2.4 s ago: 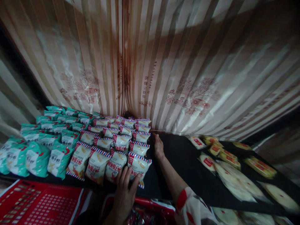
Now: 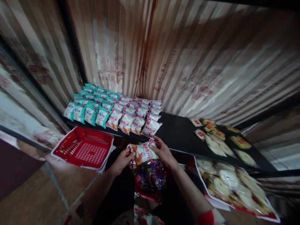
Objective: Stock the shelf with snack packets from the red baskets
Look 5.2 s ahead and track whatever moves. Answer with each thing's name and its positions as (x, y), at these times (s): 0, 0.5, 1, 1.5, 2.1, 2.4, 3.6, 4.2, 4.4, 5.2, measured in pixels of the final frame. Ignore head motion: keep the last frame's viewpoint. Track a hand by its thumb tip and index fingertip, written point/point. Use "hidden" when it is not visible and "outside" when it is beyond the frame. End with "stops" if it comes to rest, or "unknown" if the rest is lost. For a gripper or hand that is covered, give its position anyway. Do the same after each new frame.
white snack packet with striped edges: (144, 153) (138, 137) (142, 127) (140, 124) stops
left hand: (137, 154)/(137, 152) (134, 143)/(133, 142) (127, 135)/(126, 130) (129, 128)/(128, 122) (139, 136)/(132, 127) (139, 136)/(133, 127) stops
right hand: (150, 145)/(152, 136) (144, 142)/(146, 135) (142, 135)/(145, 131) (140, 132)/(143, 131) (146, 132)/(147, 127) (156, 104)/(154, 102) (145, 104)/(145, 103) (143, 104)/(143, 102) (142, 109)/(143, 108) (144, 106)/(144, 107)

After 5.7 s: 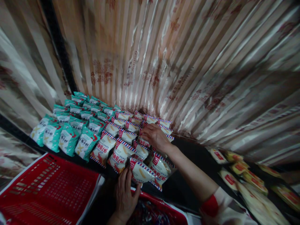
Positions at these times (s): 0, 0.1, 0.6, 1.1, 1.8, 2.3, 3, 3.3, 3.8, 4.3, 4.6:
white snack packet with striped edges: (141, 173) (141, 172) (141, 171) (140, 169) (139, 169) (140, 168) (139, 168) (139, 169) (136, 164) (134, 165) (138, 167)
left hand: (137, 182)/(130, 171) (136, 182)/(130, 171) (137, 181)/(130, 169) (136, 180)/(129, 168) (136, 180)/(129, 168) (136, 180)/(129, 168) (137, 180)/(129, 167) (134, 185)/(130, 172) (122, 176)/(119, 164) (124, 176)/(121, 164) (126, 181)/(126, 169)
right hand: (141, 137)/(141, 135) (139, 144)/(139, 142) (140, 143)/(139, 144) (137, 140)/(137, 143) (144, 141)/(143, 142) (138, 139)/(137, 141) (143, 162)/(140, 151) (148, 170)/(142, 157) (146, 165)/(139, 155) (143, 167)/(137, 154) (168, 185)/(178, 171)

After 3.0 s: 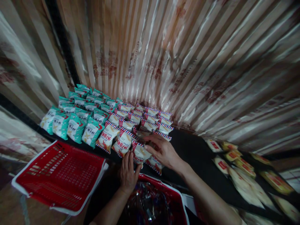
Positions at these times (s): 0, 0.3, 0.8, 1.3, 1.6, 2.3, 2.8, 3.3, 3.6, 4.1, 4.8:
left hand: (139, 164)/(132, 152) (137, 167)/(133, 156) (126, 160)/(123, 150) (127, 160)/(125, 150) (129, 164)/(129, 154) (135, 168)/(141, 161) (136, 168)/(141, 160) (134, 162)/(132, 150) unknown
right hand: (145, 146)/(142, 138) (149, 154)/(144, 143) (148, 151)/(141, 141) (145, 152)/(139, 141) (166, 166)/(176, 154) (159, 162)/(166, 152) (160, 162)/(165, 152) (152, 162)/(172, 152) (151, 158)/(169, 148) (155, 166)/(173, 156) (155, 174)/(162, 160)

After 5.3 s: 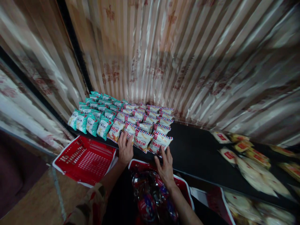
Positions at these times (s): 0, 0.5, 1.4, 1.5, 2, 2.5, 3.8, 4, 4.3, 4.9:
left hand: (131, 144)/(133, 135) (131, 137)/(133, 128) (131, 138)/(130, 129) (132, 141)/(132, 131) (139, 148)/(142, 141) (141, 151)/(145, 144) (154, 160)/(157, 152) stops
right hand: (156, 157)/(162, 147) (155, 157)/(161, 146) (155, 156)/(161, 146) (155, 155)/(162, 145) (155, 154)/(160, 145) (155, 154)/(162, 144) (153, 120)/(151, 120) (157, 116)/(156, 114) (157, 113)/(156, 114) (154, 107)/(154, 105)

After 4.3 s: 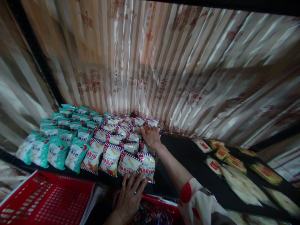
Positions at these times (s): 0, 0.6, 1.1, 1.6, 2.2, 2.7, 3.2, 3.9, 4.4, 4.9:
left hand: (143, 191)/(147, 181) (144, 191)/(147, 180) (143, 191)/(147, 180) (144, 191)/(147, 181) (144, 191)/(147, 180) (140, 192)/(145, 182) (139, 219)/(143, 210) (141, 220)/(143, 213) (138, 218)/(141, 216) outside/(148, 215)
right hand: (142, 128)/(141, 128) (138, 121)/(139, 118) unknown

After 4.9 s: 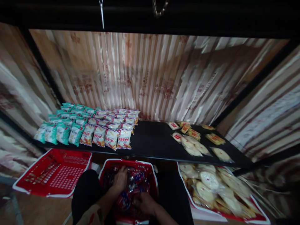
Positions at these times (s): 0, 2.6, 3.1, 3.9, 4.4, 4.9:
left hand: (124, 174)/(128, 169) (130, 142)/(129, 137) (129, 143)/(129, 138) (130, 162)/(136, 160) (126, 184)/(131, 181) (129, 171)/(131, 166)

